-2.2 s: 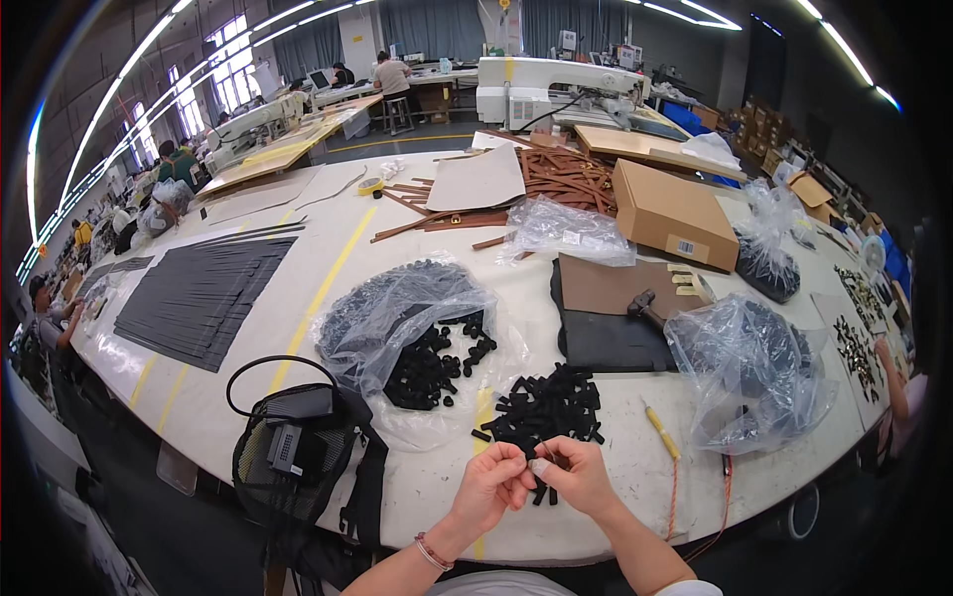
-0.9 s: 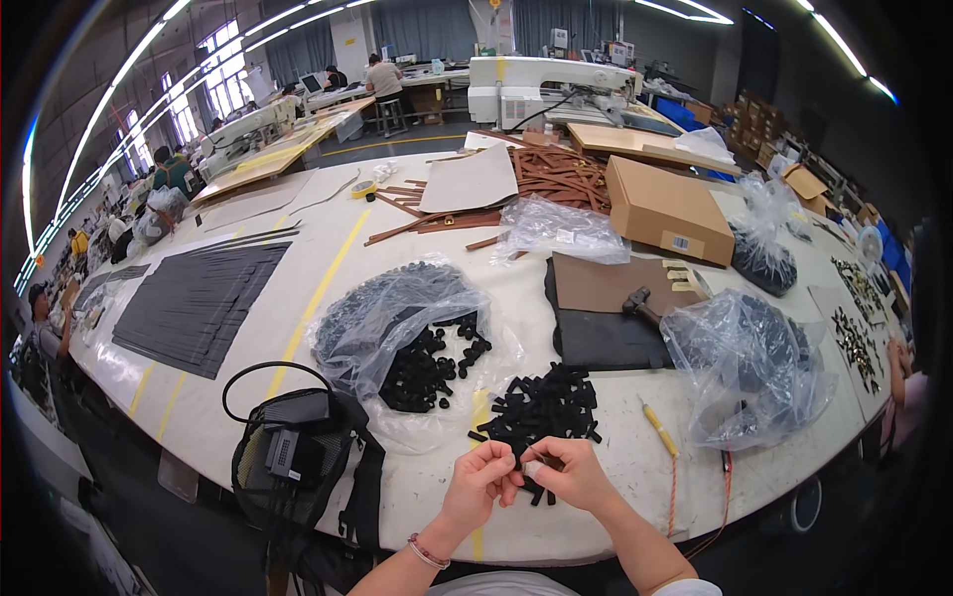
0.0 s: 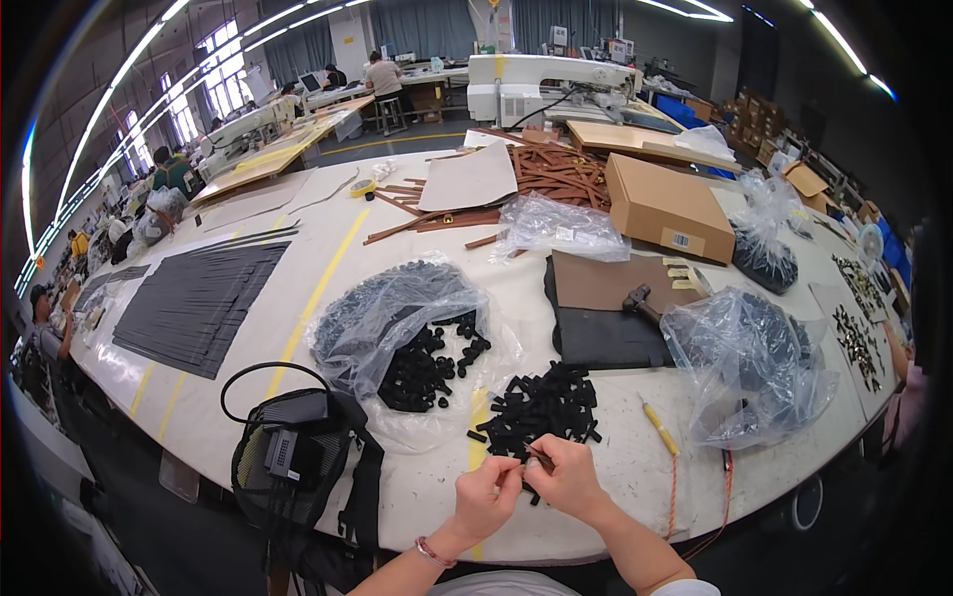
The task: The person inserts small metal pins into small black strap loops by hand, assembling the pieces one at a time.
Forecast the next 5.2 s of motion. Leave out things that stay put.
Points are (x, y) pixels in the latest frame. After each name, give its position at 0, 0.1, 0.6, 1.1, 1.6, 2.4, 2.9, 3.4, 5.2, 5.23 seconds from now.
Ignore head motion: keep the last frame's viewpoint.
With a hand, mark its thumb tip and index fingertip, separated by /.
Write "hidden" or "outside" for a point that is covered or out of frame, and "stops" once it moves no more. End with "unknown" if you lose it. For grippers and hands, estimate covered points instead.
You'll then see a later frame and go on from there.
thin metal pin tool: (538, 454) (536, 459) (541, 457) (533, 473) (544, 457) (541, 458) (526, 462) (523, 472) (595, 426) (601, 425)
left hand: (516, 467)/(513, 465) (525, 474)/(520, 472) (520, 464)/(517, 464) (518, 461)/(520, 466) (525, 471)/(527, 468) (520, 462)/(515, 464) (502, 457)/(515, 447) (502, 466)/(514, 460) (448, 407)/(440, 395) (447, 407)/(438, 394)
right hand: (531, 459)/(533, 455) (532, 463)/(535, 456) (534, 465)/(536, 459) (534, 470)/(536, 463) (537, 468)/(539, 460) (531, 462)/(538, 460) (532, 462)/(525, 464) (530, 476)/(527, 478) (581, 434)/(585, 427) (590, 436)/(594, 428)

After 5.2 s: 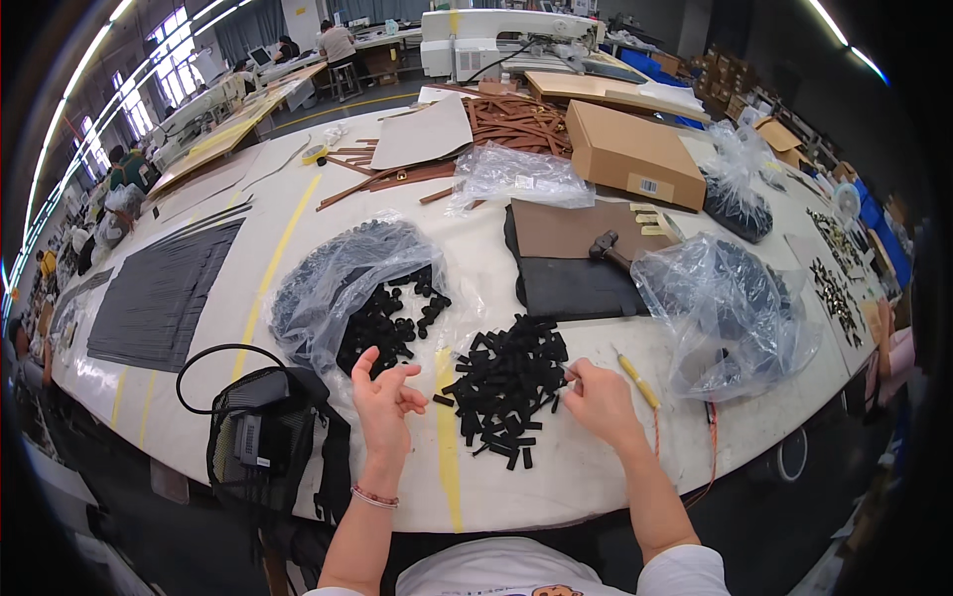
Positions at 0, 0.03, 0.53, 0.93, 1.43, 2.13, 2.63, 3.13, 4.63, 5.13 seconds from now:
small black strap loop: hidden hidden (523, 420) (512, 422) (507, 423) (511, 432) (510, 446) (501, 432) (488, 415) (486, 417)
thin metal pin tool: (572, 381) (579, 380) (533, 408) (522, 418) (524, 412) (525, 409) (529, 420) (518, 428) (499, 416) (499, 420)
left hand: (412, 372)/(404, 359) (411, 372)/(401, 358) (506, 418)/(512, 410) (504, 422)/(506, 424) (501, 423)/(501, 426) (505, 433)/(504, 433) (512, 452)/(507, 451) (498, 431)/(499, 424) (478, 418)/(479, 408) (487, 422)/(475, 417)
right hand: (558, 391)/(561, 383) (567, 392)/(571, 384) (536, 430)/(538, 424) (521, 437)/(516, 434) (520, 419)/(518, 411) (520, 432)/(513, 421) (517, 451)/(524, 446) (512, 435)/(520, 431) (503, 419)/(504, 415) (503, 420)/(503, 415)

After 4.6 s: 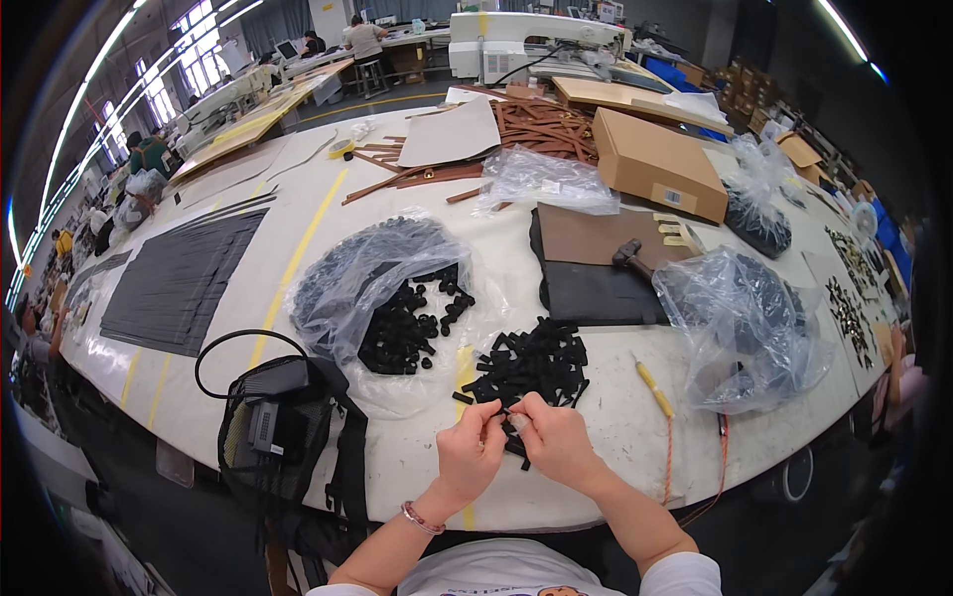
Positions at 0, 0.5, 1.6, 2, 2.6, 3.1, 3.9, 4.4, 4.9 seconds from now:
small black strap loop: hidden hidden hidden (590, 396) (525, 418) (528, 421) (512, 434) (518, 427) (520, 435)
thin metal pin tool: (515, 416) (515, 420) (594, 385) (593, 388) (544, 405) (541, 404) (524, 429) (533, 421) (533, 416)
left hand: (495, 417)/(496, 407) (503, 421)/(492, 415) (458, 375)/(455, 359) (498, 404)/(502, 396) (515, 422)/(515, 419) (521, 433)/(518, 426) (507, 434)/(505, 432) (511, 433)/(513, 429) (515, 445)/(513, 439)
right hand: (519, 419)/(520, 415) (519, 420)/(519, 415) (587, 392)/(596, 381) (587, 399)/(592, 395) (534, 424)/(531, 412) (531, 422)/(527, 408) (523, 434)/(517, 423) (526, 426)/(523, 421) (524, 435)/(523, 429)

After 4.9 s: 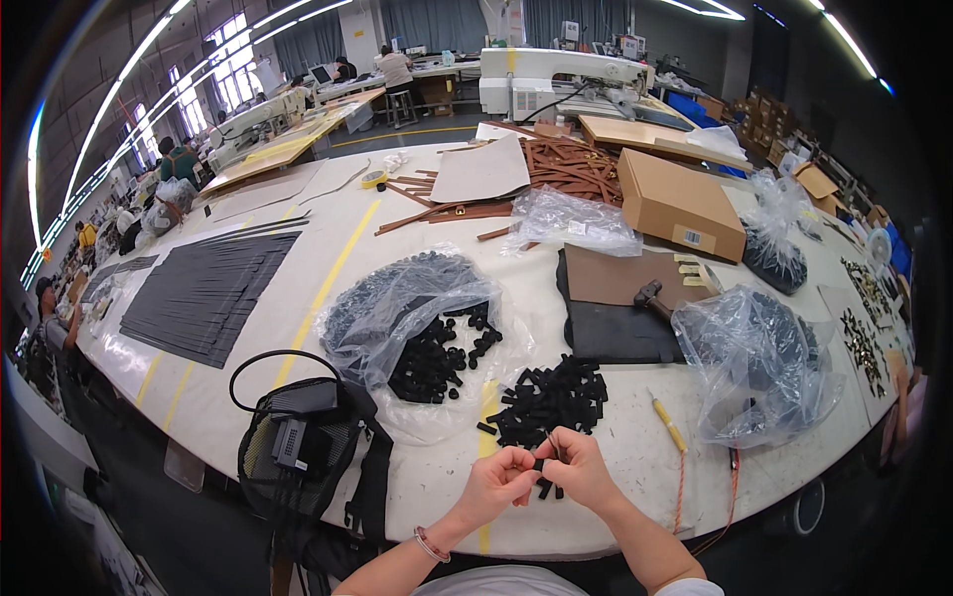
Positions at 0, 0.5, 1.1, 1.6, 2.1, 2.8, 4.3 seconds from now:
thin metal pin tool: (552, 447) (545, 449) (551, 448) (551, 445) (534, 460) (534, 470) (532, 468)
left hand: (534, 473)/(532, 468) (529, 474)/(525, 472) (528, 460)/(522, 460) (528, 457)/(526, 452) (514, 459)/(526, 451) stops
right hand: (543, 465)/(542, 459) (541, 473)/(532, 466) (535, 460)/(545, 460) (542, 454)/(544, 452) (543, 463)/(536, 472) (541, 474)/(531, 482) (539, 473)/(537, 481)

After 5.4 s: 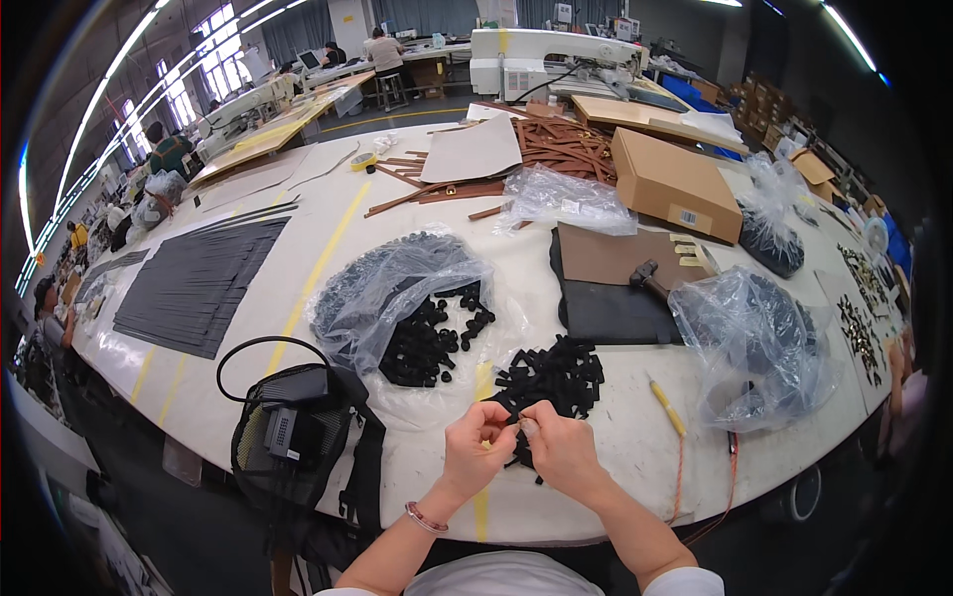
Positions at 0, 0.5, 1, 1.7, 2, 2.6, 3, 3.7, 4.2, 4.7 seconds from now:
small black strap loop: hidden hidden hidden hidden (572, 394) (571, 417) (536, 450) (533, 444) (533, 453) (540, 453)
thin metal pin tool: (521, 422) (522, 426) (593, 357) (594, 376) (595, 392) (608, 403) (571, 435) (556, 444) (541, 462) (554, 449)
left hand: (511, 428)/(505, 417) (505, 429)/(501, 419) (508, 589)/(546, 567) outside outside (528, 532)/(539, 524) (520, 444)/(526, 436) (527, 446)/(529, 443) (524, 442)/(528, 446) (534, 460)/(534, 458)
right hand: (529, 426)/(530, 420) (528, 430)/(530, 425) (589, 364)/(600, 360) (592, 385)/(596, 382) (574, 401)/(567, 385) (578, 414)/(578, 404) (545, 448)/(540, 443) (545, 448)/(542, 436) (542, 454)/(543, 447) (545, 457)/(537, 442)

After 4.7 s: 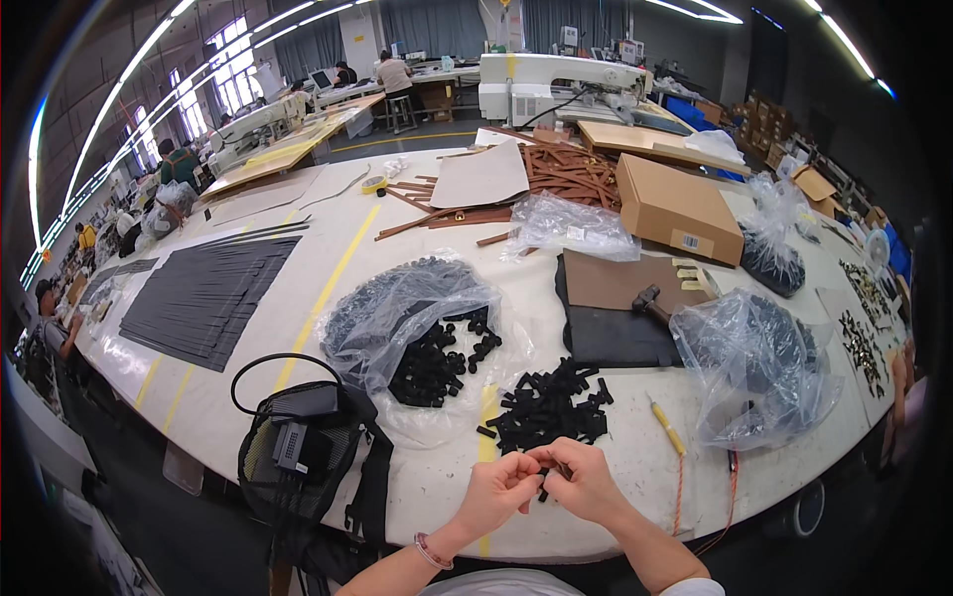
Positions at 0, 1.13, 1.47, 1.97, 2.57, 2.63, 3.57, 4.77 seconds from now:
small black strap loop: (543, 471) (525, 464) (515, 456) (518, 470) (514, 455) (512, 460) (518, 445) hidden
thin metal pin tool: (557, 466) (543, 463) (529, 462) (525, 477) (526, 461) (522, 467) (528, 446) (543, 453)
left hand: (538, 477)/(538, 475) (515, 461)/(520, 457) (506, 457)/(519, 449) (508, 469)/(522, 465) (502, 452)/(517, 447) (501, 456)/(518, 452) (515, 447)/(508, 440) (526, 474)/(524, 465)
right hand: (548, 474)/(540, 460) (546, 467)/(544, 469) (539, 462)/(530, 469) (536, 477)/(532, 485) (537, 465)/(537, 463) (537, 470)/(536, 469) (534, 450)/(538, 447) (541, 466)/(535, 466)

